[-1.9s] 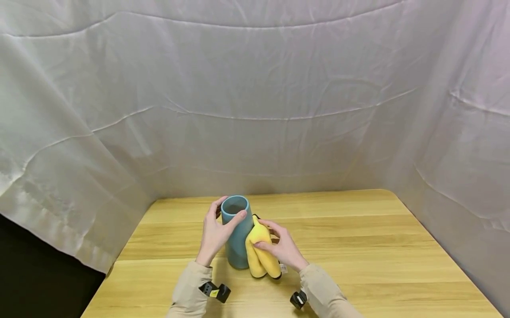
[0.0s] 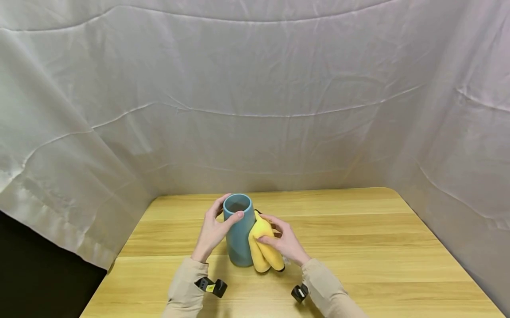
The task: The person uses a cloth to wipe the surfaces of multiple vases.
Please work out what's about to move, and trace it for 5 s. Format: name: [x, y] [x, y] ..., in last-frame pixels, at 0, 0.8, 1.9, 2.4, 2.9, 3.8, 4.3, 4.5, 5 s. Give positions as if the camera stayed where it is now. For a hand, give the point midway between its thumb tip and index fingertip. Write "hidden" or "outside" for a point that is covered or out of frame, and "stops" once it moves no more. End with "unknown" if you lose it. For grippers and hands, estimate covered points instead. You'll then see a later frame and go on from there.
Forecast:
yellow banana-shaped cloth: [265, 244] [260, 229] [265, 247] [263, 238] [260, 230] [264, 246] [263, 242] [261, 233] [261, 233]
right hand: [258, 225] [255, 212] [258, 230] [257, 220] [255, 212] [259, 230] [258, 224] [256, 216] [256, 217]

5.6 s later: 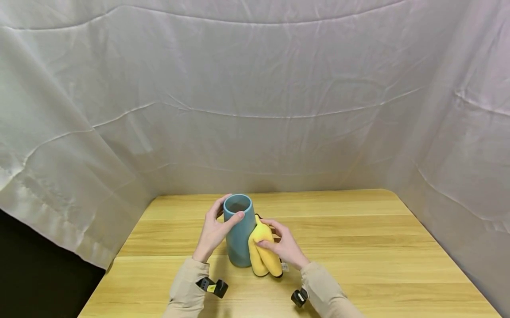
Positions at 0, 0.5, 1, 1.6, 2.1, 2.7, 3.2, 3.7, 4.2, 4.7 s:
yellow banana-shaped cloth: [264, 247] [264, 245] [261, 232] [264, 249] [264, 245] [261, 230] [262, 236] [265, 249] [264, 243] [262, 233]
right hand: [258, 231] [258, 227] [256, 217] [258, 232] [258, 228] [255, 214] [256, 220] [259, 232] [258, 225] [256, 217]

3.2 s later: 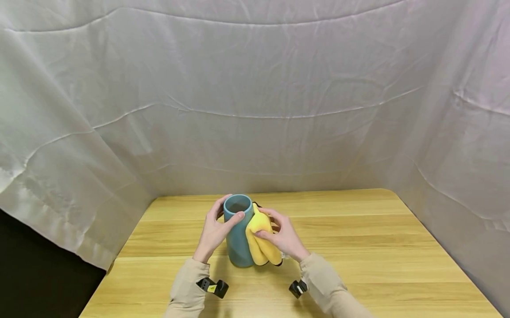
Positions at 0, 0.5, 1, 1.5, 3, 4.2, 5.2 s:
yellow banana-shaped cloth: [262, 236] [264, 249] [264, 243] [261, 233] [263, 239] [263, 245] [262, 237]
right hand: [256, 220] [259, 232] [258, 225] [256, 217] [257, 223] [258, 228] [257, 221]

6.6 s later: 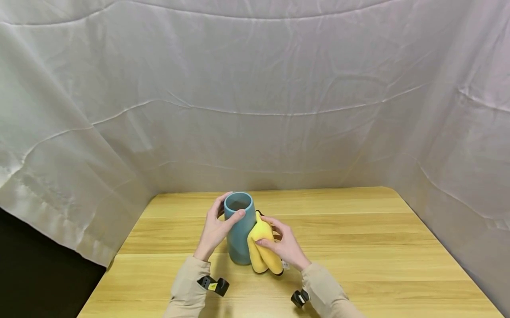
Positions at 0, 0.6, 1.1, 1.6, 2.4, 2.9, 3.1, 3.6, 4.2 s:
yellow banana-shaped cloth: [264, 245] [263, 242] [263, 238] [262, 235] [264, 245] [261, 231] [261, 228] [262, 236] hidden
right hand: [259, 228] [259, 225] [258, 221] [257, 219] [259, 228] [257, 215] [257, 212] [258, 221] unknown

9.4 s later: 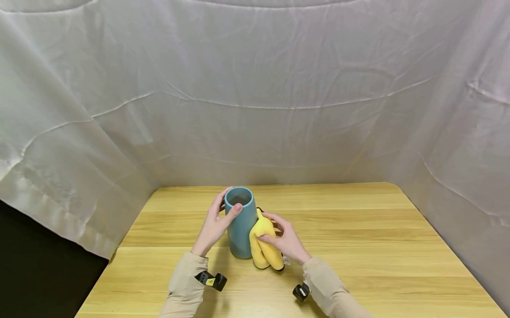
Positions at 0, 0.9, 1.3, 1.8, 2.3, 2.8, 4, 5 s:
yellow banana-shaped cloth: [265, 241] [262, 230] [264, 240] [264, 240] [264, 233] [262, 225] [264, 240] [261, 222]
right hand: [261, 224] [258, 214] [260, 223] [260, 223] [258, 217] [257, 210] [260, 224] [256, 208]

